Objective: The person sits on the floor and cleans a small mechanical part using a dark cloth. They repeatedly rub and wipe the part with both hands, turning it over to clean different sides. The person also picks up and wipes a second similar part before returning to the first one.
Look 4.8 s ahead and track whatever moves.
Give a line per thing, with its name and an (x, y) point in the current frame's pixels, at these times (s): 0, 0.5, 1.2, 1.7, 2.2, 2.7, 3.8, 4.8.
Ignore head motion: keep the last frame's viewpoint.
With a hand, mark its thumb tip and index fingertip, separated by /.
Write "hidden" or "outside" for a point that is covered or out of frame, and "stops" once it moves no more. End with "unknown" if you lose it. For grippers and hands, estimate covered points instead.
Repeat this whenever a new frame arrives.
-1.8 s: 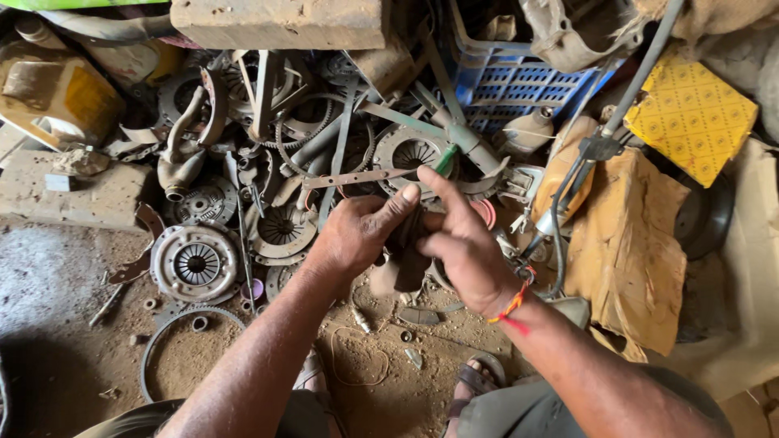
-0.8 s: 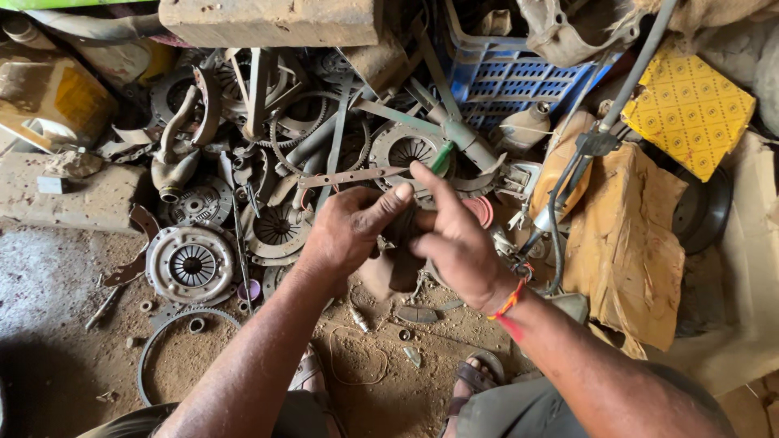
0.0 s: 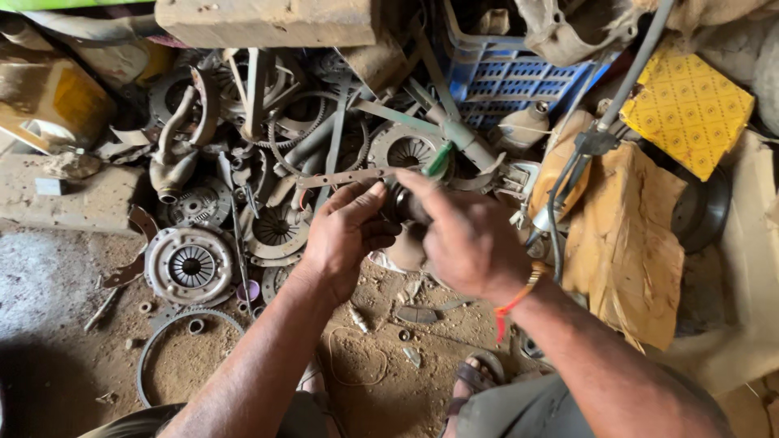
small round metal bearing: (392, 203) (402, 191) (411, 194) (415, 199) (405, 203) (419, 212) (347, 180) (378, 221)
dark brown cloth rag: (410, 241) (446, 214) (395, 271) (444, 232) (438, 233) (426, 251) (419, 207) (437, 252)
left hand: (378, 187)/(388, 183) (371, 181)/(395, 184) (416, 216)/(401, 174) (422, 222)/(398, 157) (391, 200)/(407, 196) (396, 208)/(426, 201) (330, 183)/(345, 179) (368, 213)/(382, 213)
right hand: (434, 209)/(409, 169) (482, 194)/(480, 164) (443, 223)/(440, 208) (444, 203)/(442, 181) (451, 202)/(439, 189) (458, 187)/(448, 183) (456, 192)/(450, 194) (430, 192)/(414, 188)

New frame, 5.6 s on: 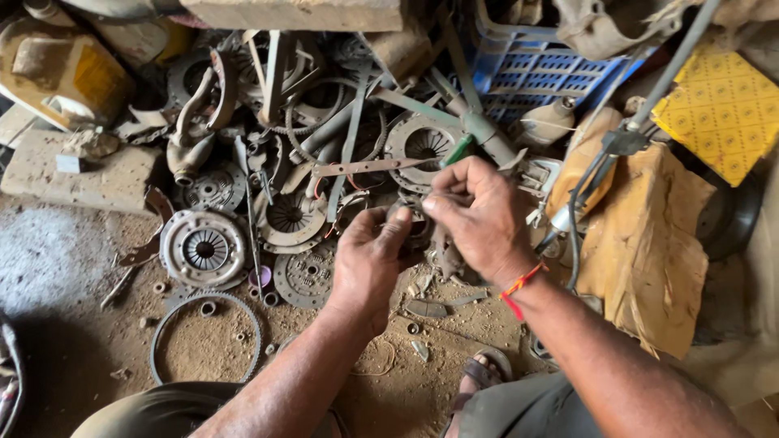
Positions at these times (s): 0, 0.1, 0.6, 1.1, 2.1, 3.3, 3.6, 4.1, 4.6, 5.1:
small round metal bearing: (408, 226) (409, 228) (399, 231) (386, 202) (397, 219) (413, 234) (411, 236) (419, 238) (412, 237) (427, 232)
dark brown cloth rag: (448, 253) (450, 261) (435, 268) (410, 255) (431, 255) (444, 268) (444, 269) (446, 262) (440, 267) (464, 243)
left hand: (400, 213)/(404, 215) (399, 213)/(403, 214) (384, 216)/(393, 221) (367, 191)/(381, 194) (400, 210)/(399, 207) (417, 224)/(414, 220) (419, 224)/(414, 217) (423, 230)/(421, 226) (418, 228)/(413, 214) (410, 216)/(426, 215)
right hand: (428, 198)/(436, 191) (430, 210)/(442, 205) (418, 217)/(433, 214) (398, 253)/(410, 247) (435, 218)/(437, 204) (434, 212)/(433, 208) (436, 217)/(436, 212) (434, 201)/(433, 198) (426, 212)/(430, 206) (474, 180)/(466, 183)

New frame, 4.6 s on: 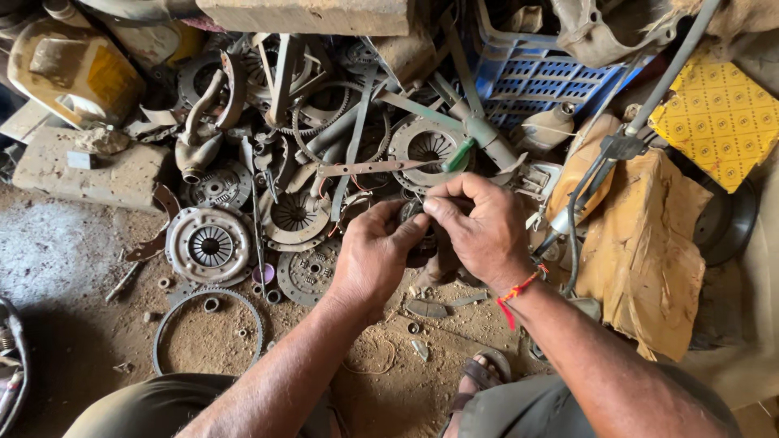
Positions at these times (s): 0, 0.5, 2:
dark brown cloth rag: (442, 255) (465, 232) (447, 249)
left hand: (421, 216)/(416, 205) (414, 205)/(429, 206) (411, 200)/(416, 201)
right hand: (429, 202)/(433, 197) (476, 172)/(469, 175) (438, 204)/(437, 197)

